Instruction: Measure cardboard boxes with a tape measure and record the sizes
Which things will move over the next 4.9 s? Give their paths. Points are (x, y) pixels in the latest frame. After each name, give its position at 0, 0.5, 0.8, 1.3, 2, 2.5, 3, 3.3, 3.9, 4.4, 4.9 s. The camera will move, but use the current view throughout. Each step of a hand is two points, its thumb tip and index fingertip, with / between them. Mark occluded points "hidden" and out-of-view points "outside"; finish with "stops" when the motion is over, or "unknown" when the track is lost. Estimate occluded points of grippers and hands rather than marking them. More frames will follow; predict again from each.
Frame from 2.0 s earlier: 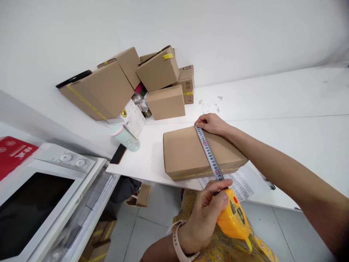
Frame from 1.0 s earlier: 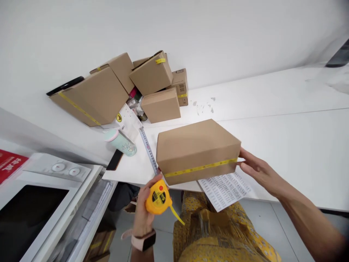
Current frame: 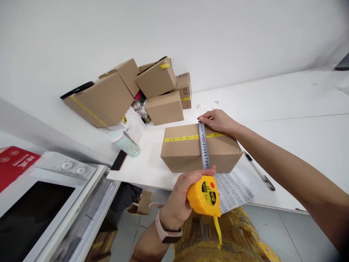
brown cardboard box with yellow tape: (200, 148) (200, 148) (200, 148) (200, 148) (200, 148) (200, 148) (197, 141) (186, 127) (185, 129) stops
yellow tape measure: (205, 196) (217, 207) (224, 210) (223, 213) (216, 196) (214, 213) (195, 166) (186, 143) (212, 170) (200, 173) (191, 168)
black and clear pen: (260, 171) (260, 171) (260, 171) (260, 171) (260, 171) (260, 171) (256, 164) (258, 168) (263, 167) (284, 173) (243, 158)
printed paper sheet: (230, 188) (230, 188) (230, 188) (230, 188) (230, 188) (230, 188) (230, 188) (230, 188) (219, 169) (213, 174) (213, 175)
left hand: (201, 174)/(215, 174) (213, 185)/(224, 182) (222, 186)/(231, 184) (222, 190)/(232, 186) (213, 176)/(207, 165) (221, 215)/(196, 161) (202, 166)/(187, 143) (193, 144)/(186, 131) (218, 177)/(221, 177) (202, 201)/(210, 181) (218, 188)/(220, 168)

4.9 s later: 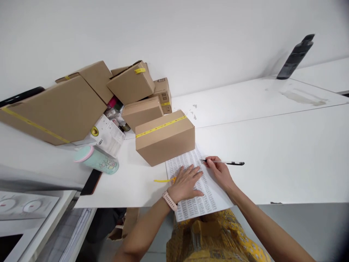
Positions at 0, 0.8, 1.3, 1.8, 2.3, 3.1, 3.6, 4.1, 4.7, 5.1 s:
black and clear pen: (224, 162) (219, 158) stops

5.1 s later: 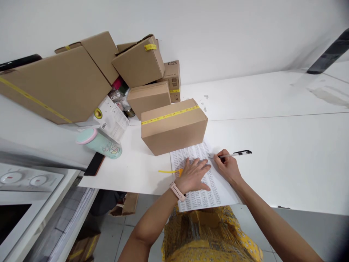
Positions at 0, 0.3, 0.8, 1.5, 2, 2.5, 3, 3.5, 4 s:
brown cardboard box with yellow tape: (174, 127) (174, 127) (174, 127) (174, 127) (174, 127) (178, 133) (186, 169) stops
yellow tape measure: (181, 172) (181, 172) (189, 178) (193, 185) (140, 153) (142, 186) (123, 189) (119, 175) (120, 173)
black and clear pen: (233, 154) (232, 154) (226, 165) (225, 184) stops
left hand: (211, 190)/(211, 168) (211, 190)/(211, 168) (204, 194)/(202, 164) (206, 205)/(194, 163) (144, 158)/(144, 143) (146, 194)/(146, 159) (123, 197)/(133, 180) (120, 177)/(130, 170) (121, 175)/(132, 168)
right hand: (214, 155)/(218, 159) (214, 155)/(218, 159) (225, 158)/(215, 153) (199, 178)/(198, 178) (218, 105)/(219, 116) (219, 150)/(214, 153) (238, 144)/(238, 155) (220, 145)/(222, 154) (217, 143)/(220, 152)

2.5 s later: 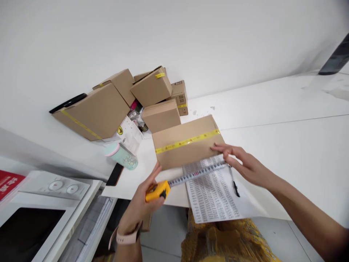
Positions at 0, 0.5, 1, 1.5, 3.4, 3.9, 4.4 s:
brown cardboard box with yellow tape: (188, 143) (198, 177) stops
yellow tape measure: (158, 192) (142, 195) (138, 183) (139, 181) (137, 200) outside outside
left hand: (162, 198)/(161, 166) (144, 198)/(151, 185) (140, 182)/(148, 176) (141, 180)/(149, 175) (141, 204)/(153, 195) outside/(209, 246) outside/(255, 245)
right hand: (226, 156)/(223, 159) (242, 149)/(246, 160) (226, 151)/(231, 161) (224, 150)/(229, 159) (219, 155)/(221, 156) (203, 130)/(209, 132) (178, 153)/(185, 152)

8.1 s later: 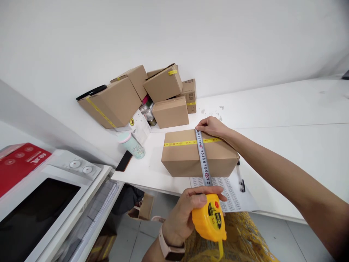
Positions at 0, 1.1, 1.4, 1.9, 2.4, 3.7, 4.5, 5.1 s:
brown cardboard box with yellow tape: (199, 153) (192, 134) (185, 143) stops
yellow tape measure: (209, 218) (162, 174) (162, 176) (207, 233) (198, 192) (169, 141) stops
black and clear pen: (240, 177) (240, 177) (240, 177) (240, 177) (240, 177) (266, 164) (251, 160) (249, 161)
printed paper sheet: (227, 191) (227, 191) (227, 191) (227, 191) (227, 191) (222, 182) stops
left hand: (206, 199)/(222, 191) (158, 169)/(161, 157) (160, 169)/(162, 162) (225, 258)/(235, 225) (208, 207)/(202, 167) (230, 187)/(228, 173) unknown
right hand: (195, 129)/(199, 132) (222, 146)/(222, 125) (213, 157)/(215, 141) (282, 129)/(261, 121) (257, 150)/(248, 142) (252, 154)/(250, 160) (228, 158)/(234, 164) (227, 160)/(233, 165)

